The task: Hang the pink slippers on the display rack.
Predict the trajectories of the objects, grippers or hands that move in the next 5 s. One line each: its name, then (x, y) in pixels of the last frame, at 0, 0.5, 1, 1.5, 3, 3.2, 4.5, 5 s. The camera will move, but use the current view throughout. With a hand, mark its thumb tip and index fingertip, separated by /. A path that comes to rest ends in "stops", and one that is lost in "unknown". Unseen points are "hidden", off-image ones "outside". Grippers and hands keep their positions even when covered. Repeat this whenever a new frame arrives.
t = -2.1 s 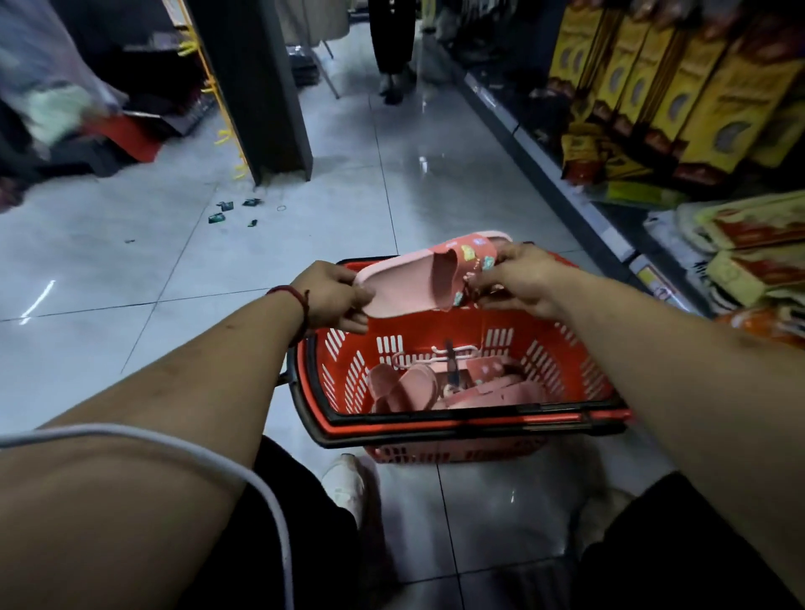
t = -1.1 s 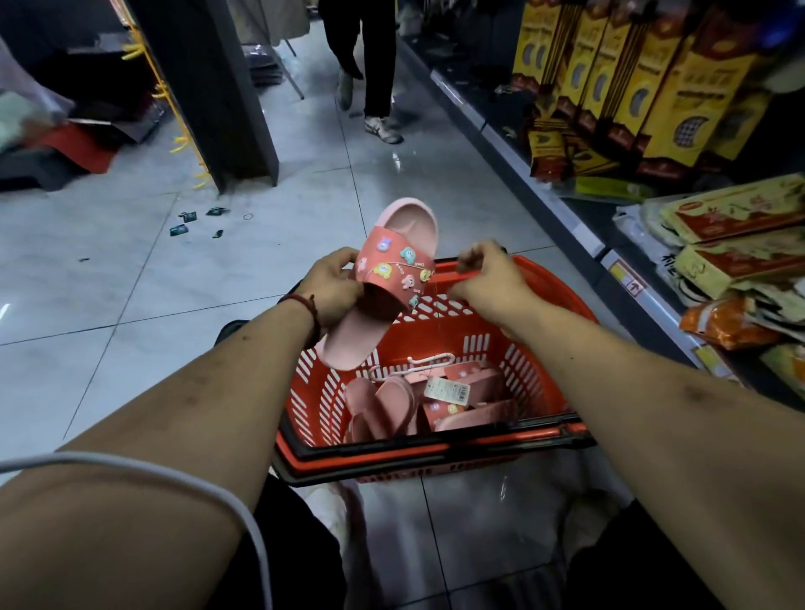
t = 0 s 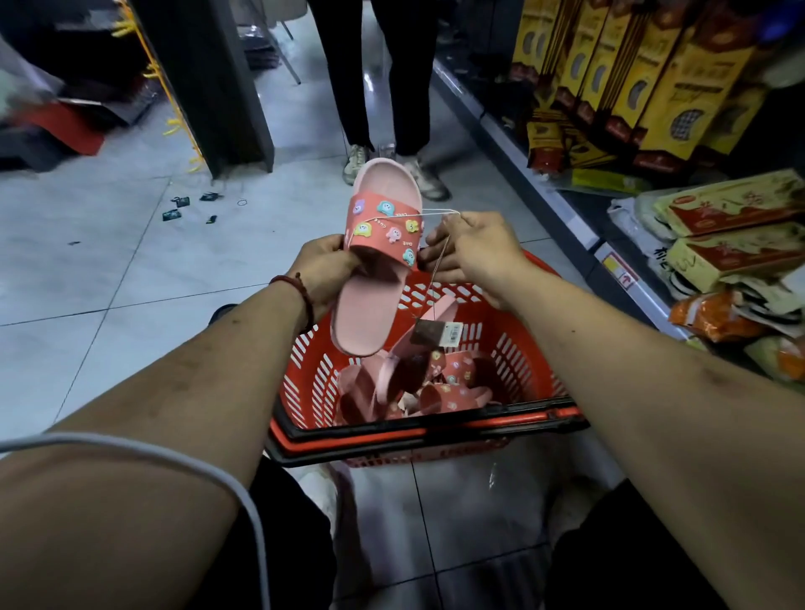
pink slipper with cartoon strap: (377, 255) (372, 256) (375, 265) (438, 309) (450, 319) (449, 346) (463, 361) (511, 364)
pink slipper with cartoon strap: (415, 346) (423, 370) (410, 351) (410, 351) (393, 320) (390, 332) (404, 350) (451, 334)
left hand: (370, 273)/(377, 252) (366, 265)/(369, 251) (372, 271)/(377, 259) (399, 343)/(401, 325) (380, 277)/(379, 288) (386, 296)/(383, 302) (418, 354)/(417, 323) (378, 353)/(386, 344)
right hand: (447, 215)/(431, 244) (421, 258)/(422, 283) (388, 256)/(412, 242) (452, 321)/(450, 288) (465, 330)/(461, 293) (468, 364)/(467, 307) (424, 382)/(421, 348) (469, 361)/(488, 353)

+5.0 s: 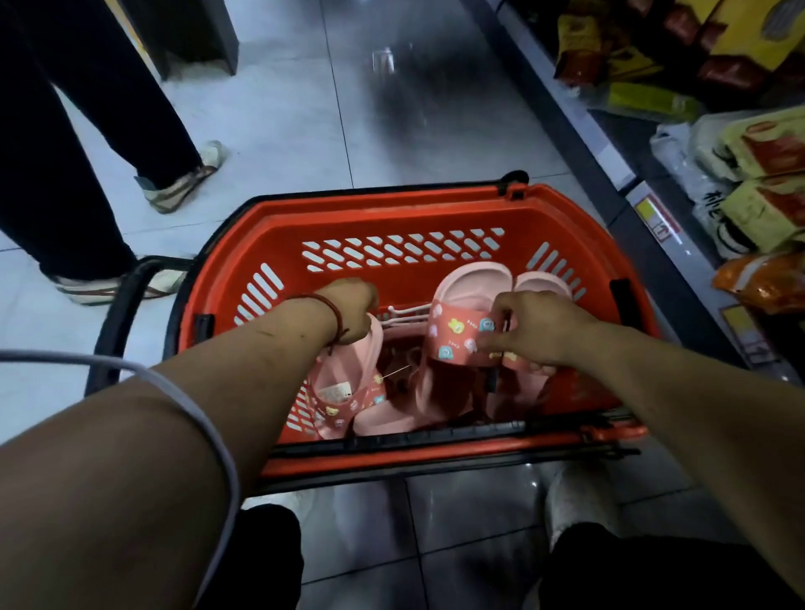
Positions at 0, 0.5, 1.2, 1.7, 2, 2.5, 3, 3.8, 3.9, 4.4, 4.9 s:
pink slipper with cartoon strap: (528, 346) (512, 337) (508, 329) (496, 332) (494, 307) (495, 245) (528, 339) (490, 299) (506, 295) (532, 289) (513, 242)
pink slipper with cartoon strap: (459, 337) (456, 307) (463, 359) hidden hidden hidden (473, 408) (483, 273) (509, 260) (475, 306) (417, 313)
white plastic slipper hanger: (400, 313) (393, 293) (380, 256) (287, 272) (261, 258) (276, 246) (315, 277) (299, 262) (296, 262) (289, 267) (289, 267)
left hand: (356, 322)/(367, 309) (417, 340)/(416, 332) (380, 244)/(356, 260) (290, 322)/(310, 244) (247, 323)/(298, 234) (232, 237)/(258, 240) (276, 217)/(291, 228) (236, 185)/(256, 220) (231, 184)/(246, 218) (235, 194)/(243, 209) (246, 186)/(247, 200)
right hand: (472, 340)/(498, 329) (464, 332)/(484, 321) (436, 317)/(465, 302) (411, 318)/(446, 306) (423, 264)/(458, 258) (414, 208)/(452, 205) (466, 318)/(482, 313) (495, 205)/(501, 223) (515, 205)/(513, 218) (474, 236)/(493, 233) (453, 257)/(468, 249)

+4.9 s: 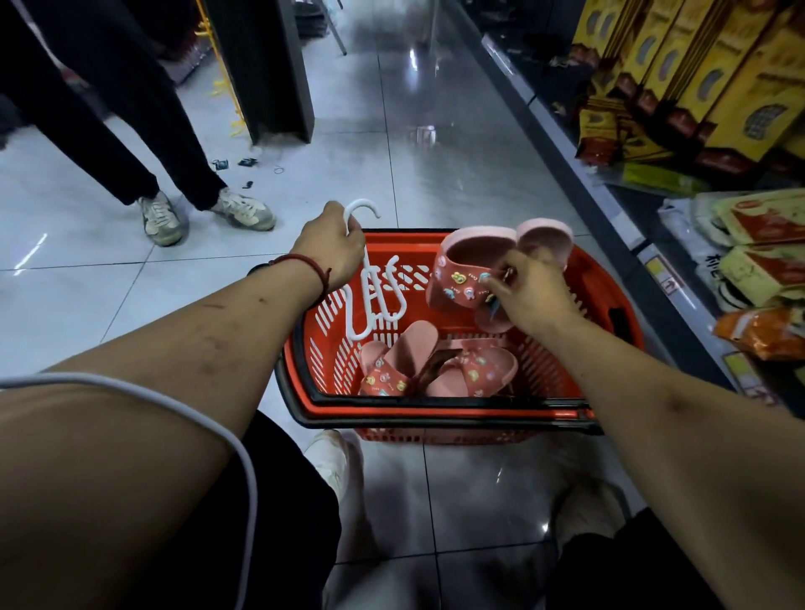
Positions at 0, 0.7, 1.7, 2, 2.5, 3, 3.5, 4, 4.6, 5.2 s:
pink slipper with cartoon strap: (528, 270) (524, 271) (536, 261) (514, 263) (524, 210) (499, 280) (456, 284) (450, 278) (476, 368) (476, 368)
pink slipper with cartoon strap: (469, 268) (474, 242) (387, 241) (400, 218) (408, 154) (412, 193) (390, 272) (367, 269) (367, 274) (406, 240)
white plastic slipper hanger: (371, 273) (368, 271) (365, 292) (372, 281) (382, 221) (378, 257) (366, 300) (346, 292) (334, 298) (370, 274)
left hand: (354, 218)/(350, 227) (369, 208)/(374, 239) (390, 222)/(375, 241) (402, 207)/(385, 214) (395, 163)/(372, 156) (407, 191)/(384, 193) (401, 226)/(380, 246) (369, 221)/(359, 246) (356, 222)/(348, 253) (391, 192)/(390, 220)
right hand: (484, 278)/(495, 274) (487, 233)/(503, 233) (535, 248)/(533, 230) (521, 245)/(516, 228) (532, 188)/(533, 173) (501, 263)/(495, 251) (466, 296)/(457, 275) (411, 338)/(412, 305) (426, 304)/(427, 313) (469, 277)/(472, 284)

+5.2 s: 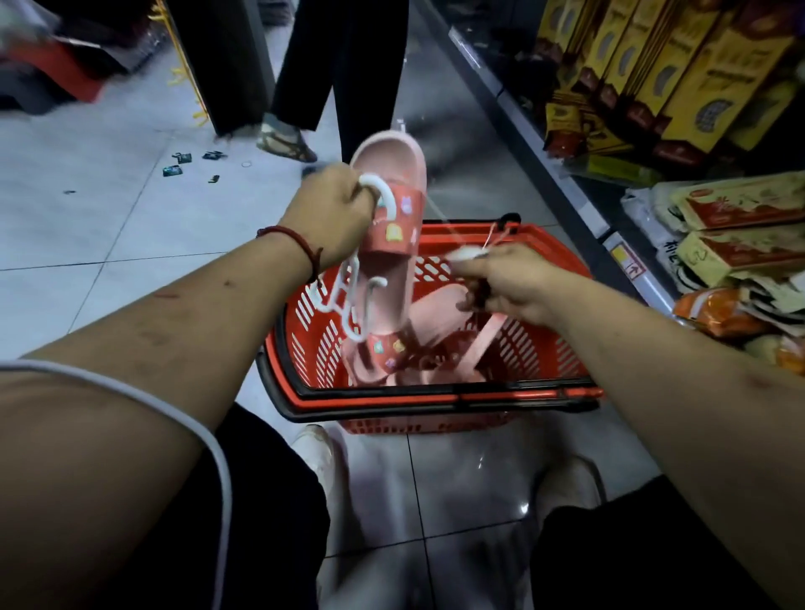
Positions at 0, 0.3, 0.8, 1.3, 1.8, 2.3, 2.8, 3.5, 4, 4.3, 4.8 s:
pink slipper with cartoon strap: (481, 346) (481, 346) (481, 346) (481, 346) (481, 346) (481, 346) (481, 346) (481, 346) (481, 346) (469, 338) (476, 324)
pink slipper with cartoon strap: (387, 229) (371, 262) (377, 278) (375, 277) (379, 279) (379, 263) (398, 233) (403, 296) (392, 282) (373, 271) (365, 258)
white plastic slipper hanger: (352, 264) (338, 293) (342, 307) (340, 307) (346, 308) (351, 296) (372, 278) (388, 315) (364, 309) (356, 301) (350, 286)
left hand: (372, 181)/(371, 210) (364, 226)/(351, 246) (364, 257)/(348, 272) (364, 255)/(350, 270) (375, 254)/(358, 265) (381, 235)/(372, 237) (409, 221)/(399, 215) (413, 287)/(407, 279) (395, 270)/(391, 259) (379, 247)/(376, 239) (373, 224)/(365, 214)
right hand: (449, 266)/(453, 272) (443, 310)/(442, 307) (453, 301)/(458, 282) (454, 322)/(449, 314) (476, 291)/(477, 286) (486, 289)/(478, 271) (435, 280)/(437, 297) (501, 331)/(527, 283) (521, 325)/(525, 344) (503, 260)/(495, 293) (528, 254)/(510, 228)

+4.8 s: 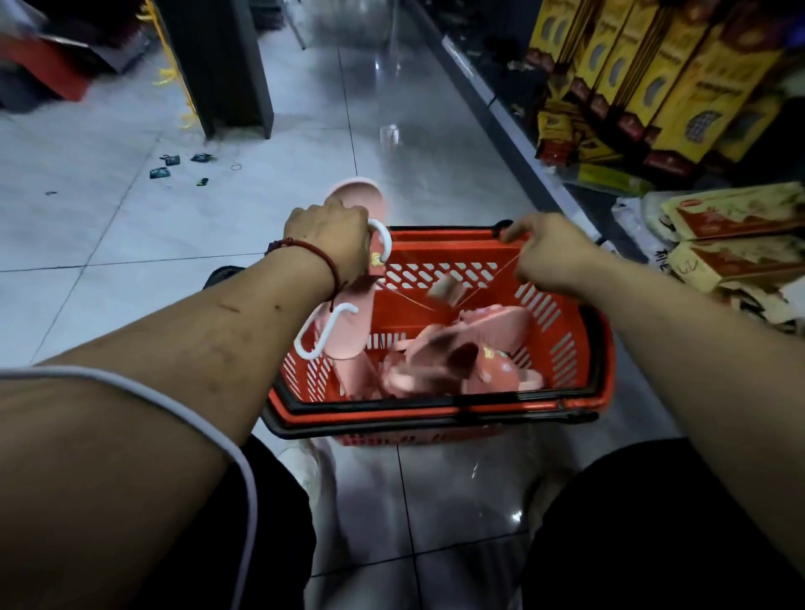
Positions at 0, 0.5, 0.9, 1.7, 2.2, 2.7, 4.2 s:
pink slipper with cartoon strap: (468, 340) (480, 350) (481, 340) (426, 367) (426, 367) (426, 367) (429, 345)
pink slipper with cartoon strap: (353, 267) (325, 256) (344, 286) (365, 277) (376, 270) (399, 213) (329, 114)
white plastic slipper hanger: (337, 296) (307, 286) (321, 300) (325, 250) (330, 234) (324, 184) (352, 362)
left hand: (362, 231)/(354, 220) (332, 212)/(322, 222) (354, 231)/(348, 246) (339, 178)/(339, 196) (332, 156)/(328, 177) (305, 91)/(318, 114) (338, 125)/(344, 115)
right hand: (521, 264)/(502, 237) (495, 217)/(489, 199) (503, 147)/(500, 152) (453, 239)/(462, 263) (395, 267)/(432, 207) (398, 222)/(414, 197) (432, 323)/(429, 312)

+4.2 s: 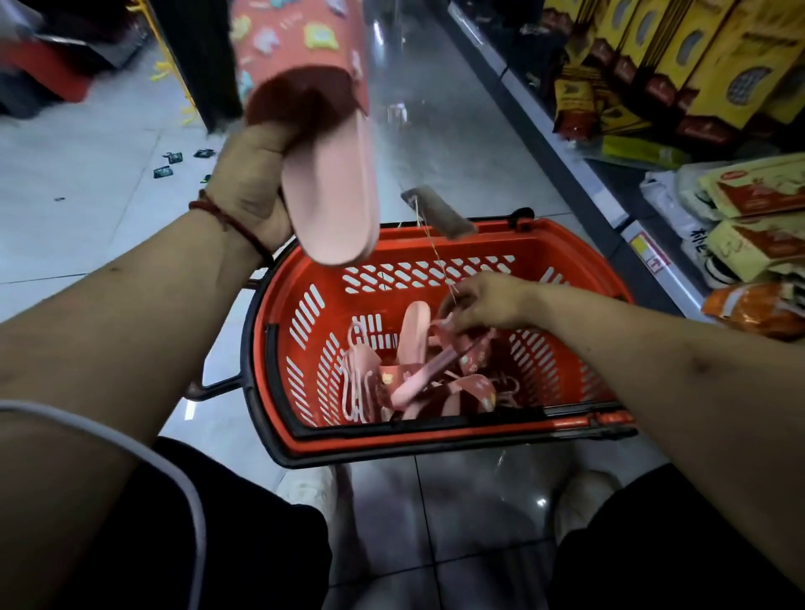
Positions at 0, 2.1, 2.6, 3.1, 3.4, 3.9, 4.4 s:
pink slipper with cartoon strap: (440, 362) hidden hidden hidden hidden (465, 209) (485, 202)
pink slipper with cartoon strap: (314, 107) hidden hidden (327, 253) (391, 242) (358, 242) (388, 227)
right hand: (444, 332)/(440, 317) (497, 201)/(484, 200) (482, 321)/(470, 308) (380, 245)/(372, 266) (417, 239)/(413, 223) (481, 255)/(485, 214) (473, 247)/(501, 186)

